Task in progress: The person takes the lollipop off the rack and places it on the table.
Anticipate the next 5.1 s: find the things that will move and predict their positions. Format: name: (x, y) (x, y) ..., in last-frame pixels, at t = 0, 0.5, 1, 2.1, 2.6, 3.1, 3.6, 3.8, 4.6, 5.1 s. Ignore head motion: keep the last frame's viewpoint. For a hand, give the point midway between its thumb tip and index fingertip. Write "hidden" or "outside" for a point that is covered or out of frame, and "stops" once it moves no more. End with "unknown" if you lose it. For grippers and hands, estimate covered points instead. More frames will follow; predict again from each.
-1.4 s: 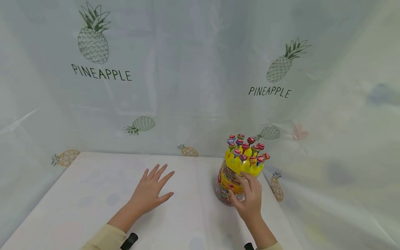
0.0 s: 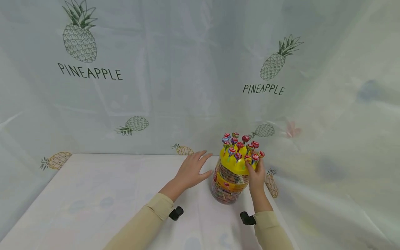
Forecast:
blue and pink lollipop: (226, 136) (226, 136) (226, 136) (227, 132) (212, 133) (203, 153) (195, 171) (192, 176) (190, 184) (191, 185)
left hand: (213, 165) (220, 144) (230, 136) (229, 131) (213, 133) (205, 156) (196, 175) (194, 180) (192, 189) (193, 190)

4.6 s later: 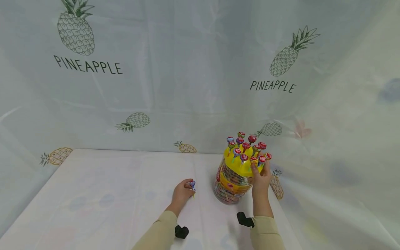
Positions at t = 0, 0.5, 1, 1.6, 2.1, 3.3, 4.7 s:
green lollipop: (232, 145) (232, 145) (232, 145) (232, 145) (232, 145) (231, 147) (190, 168)
left hand: (194, 190) (195, 190) (193, 191) (205, 167) (223, 153) (236, 148) (193, 170)

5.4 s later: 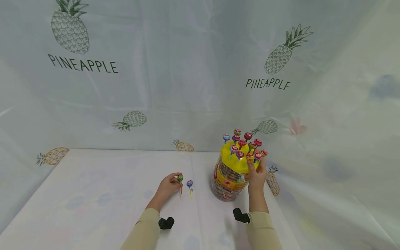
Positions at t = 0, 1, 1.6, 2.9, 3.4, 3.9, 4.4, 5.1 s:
light blue lollipop: (226, 138) (226, 138) (226, 138) (226, 138) (226, 138) (227, 138) (226, 134) (203, 145)
left hand: (182, 181) (184, 187) (185, 187) (217, 145) (231, 139) (234, 140) (233, 137) (206, 146)

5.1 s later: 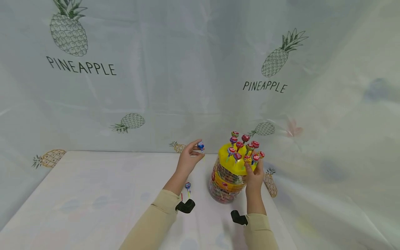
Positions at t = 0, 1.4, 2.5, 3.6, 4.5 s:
light blue lollipop: (201, 147) (175, 181) (174, 185) stops
left hand: (204, 148) (176, 185) (176, 189) (179, 177) (221, 147)

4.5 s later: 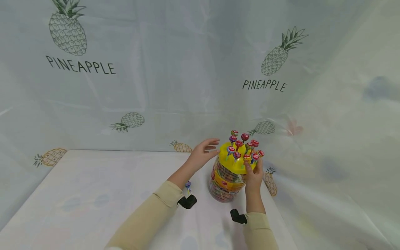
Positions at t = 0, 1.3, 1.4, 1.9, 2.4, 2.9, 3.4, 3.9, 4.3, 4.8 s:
dark purple lollipop: (233, 139) (234, 139) (234, 137) (215, 134) (194, 149) (175, 164) (167, 176) (165, 181) stops
left hand: (221, 146) (236, 142) (236, 141) (216, 137) (196, 151) (176, 167) (168, 180) (165, 185) (166, 188) (167, 188)

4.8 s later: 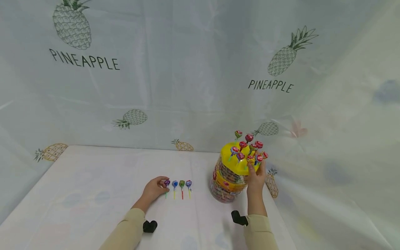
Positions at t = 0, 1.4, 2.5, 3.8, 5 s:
red lollipop: (242, 144) (242, 144) (242, 144) (244, 145) (208, 136)
left hand: (168, 187) (168, 188) (193, 157) (249, 145) (212, 136)

